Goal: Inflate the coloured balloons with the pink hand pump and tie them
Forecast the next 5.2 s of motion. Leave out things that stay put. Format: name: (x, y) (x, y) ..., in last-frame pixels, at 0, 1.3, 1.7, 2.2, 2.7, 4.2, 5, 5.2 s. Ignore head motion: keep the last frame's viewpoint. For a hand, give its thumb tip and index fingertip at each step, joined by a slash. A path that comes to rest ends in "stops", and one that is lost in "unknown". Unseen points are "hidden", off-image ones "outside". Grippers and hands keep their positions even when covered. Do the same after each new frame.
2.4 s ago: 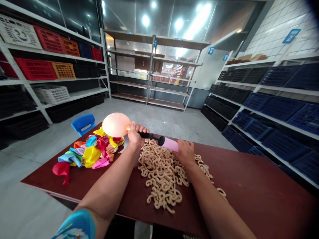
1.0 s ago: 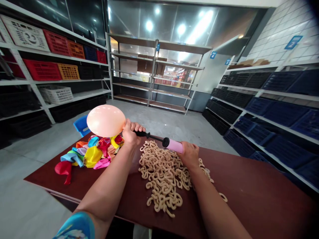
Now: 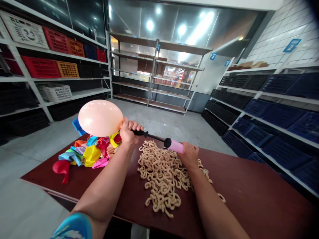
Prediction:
pale pink balloon: (101, 118) (115, 122) (95, 120) (114, 123) (97, 122) (104, 118) (113, 122) (95, 118)
left hand: (125, 116)/(129, 130) (141, 123)/(143, 136) (125, 117)/(131, 131) (141, 124)/(143, 137) (127, 118)/(131, 132) (135, 121)/(138, 134) (141, 124)/(142, 137) (129, 119)/(132, 132)
right hand: (180, 149)/(182, 145) (171, 151)/(175, 146) (180, 149)/(182, 145) (171, 151)/(174, 146) (181, 149)/(183, 145) (174, 150)/(176, 144) (172, 151)/(175, 145) (178, 150)/(179, 145)

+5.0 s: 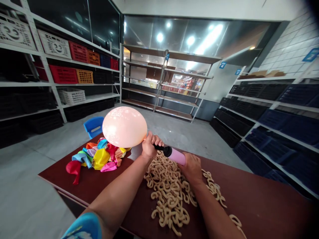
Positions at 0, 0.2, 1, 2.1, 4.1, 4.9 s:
pale pink balloon: (125, 127) (109, 123) (113, 122) (135, 127) hidden (175, 122)
pink hand pump: (173, 154) (176, 153) (174, 153) (185, 165) (212, 189) (212, 189)
left hand: (150, 131)/(151, 144) (140, 126)/(142, 138) (143, 127)/(145, 139) (153, 132)/(153, 143) unknown
right hand: (180, 161)/(183, 154) (186, 159)/(187, 154) (183, 159)/(185, 154) (172, 164)/(171, 152) unknown

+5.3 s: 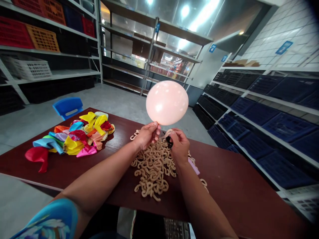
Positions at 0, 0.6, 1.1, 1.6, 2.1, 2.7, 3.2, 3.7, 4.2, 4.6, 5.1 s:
pale pink balloon: (167, 103) (168, 105) (169, 111) (168, 110) (158, 105) (203, 130) (189, 117) (170, 112) (165, 116) (163, 117) (163, 113)
beige curved balloon clip: (168, 132) (164, 132) (162, 134) (157, 124) hidden hidden hidden (161, 134) (162, 132) (162, 134) (163, 136)
left hand: (158, 123)/(161, 129) (163, 128)/(165, 133) (161, 129)/(162, 134) (159, 128)/(157, 133) (155, 125)/(151, 128) (168, 140)/(161, 142) (166, 136)/(162, 138) (160, 128)/(158, 134) (162, 131)/(163, 137) (164, 134)/(165, 140) (165, 135)/(163, 142)
right hand: (173, 133)/(171, 133) (167, 136)/(163, 132) (163, 137)/(165, 136) (158, 119)/(155, 116) (165, 131)/(160, 138) (164, 136)/(156, 134) unknown

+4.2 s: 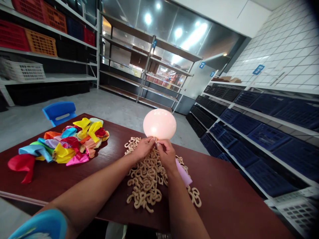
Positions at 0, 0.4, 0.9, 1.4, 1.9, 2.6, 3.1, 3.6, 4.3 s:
pale pink balloon: (159, 125) (158, 125) (158, 122) (158, 120) (158, 121) (159, 123) (158, 120) (155, 125) (152, 132)
beige curved balloon clip: (157, 140) (157, 142) (157, 144) (158, 142) (158, 143) (157, 144) (158, 144) (163, 147) (164, 147)
left hand: (157, 138)/(157, 145) (158, 142)/(159, 148) (159, 142)/(157, 150) (160, 143)/(157, 148) (158, 143)/(155, 150) (157, 144)/(155, 150) (159, 143)/(157, 149) (164, 148)/(160, 154) (165, 151)/(162, 157)
right hand: (159, 145)/(157, 143) (158, 144)/(159, 143) (159, 145)/(160, 146) (160, 144)/(160, 145) (160, 143)/(160, 144) (158, 145)/(159, 145) (161, 143)/(161, 146) (167, 143)/(165, 145) (168, 143)/(167, 146)

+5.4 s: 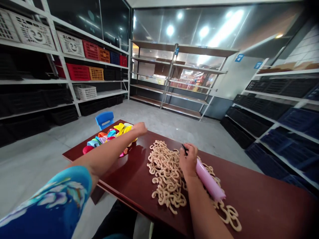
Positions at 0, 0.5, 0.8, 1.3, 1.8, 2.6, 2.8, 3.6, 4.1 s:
pink hand pump: (203, 174) (203, 174) (198, 171) (198, 170) (167, 151) (169, 149) (170, 148) (175, 143) (182, 146)
yellow balloon: hidden (128, 129) (129, 122) (156, 134) (146, 133) (150, 134) (151, 133) (143, 137) (144, 136)
left hand: (149, 130)/(145, 130) (130, 137)/(126, 133) (130, 120)/(130, 120) (153, 133)/(153, 127) (147, 132)/(146, 127) (155, 133)/(151, 134) (150, 132)/(156, 137) (147, 124)/(152, 133) (149, 121)/(151, 131)
right hand: (183, 149)/(184, 145) (188, 149)/(190, 147) (194, 151)/(197, 151) (197, 174)/(201, 167) (176, 161)/(175, 149) (177, 159)/(178, 148) (177, 158)/(180, 147) (184, 154)/(192, 143) (188, 156)/(190, 152)

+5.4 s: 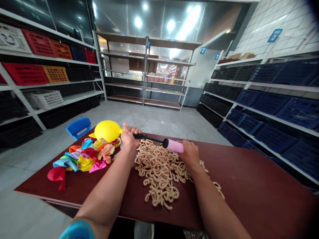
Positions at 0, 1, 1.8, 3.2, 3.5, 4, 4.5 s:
yellow balloon: (108, 131) (111, 130) (105, 125) (117, 125) (103, 126) (114, 125) (98, 126)
left hand: (125, 122)/(129, 132) (132, 125)/(134, 125) (131, 127)/(127, 129) (145, 132)/(140, 134) (133, 128)/(129, 129) (142, 132)/(137, 133) (132, 128)/(128, 129)
right hand: (181, 148)/(182, 145) (176, 151)/(177, 146) (182, 148)/(182, 144) (173, 151)/(174, 145) (181, 147)/(181, 144) (175, 151)/(175, 145) (182, 147)/(181, 143)

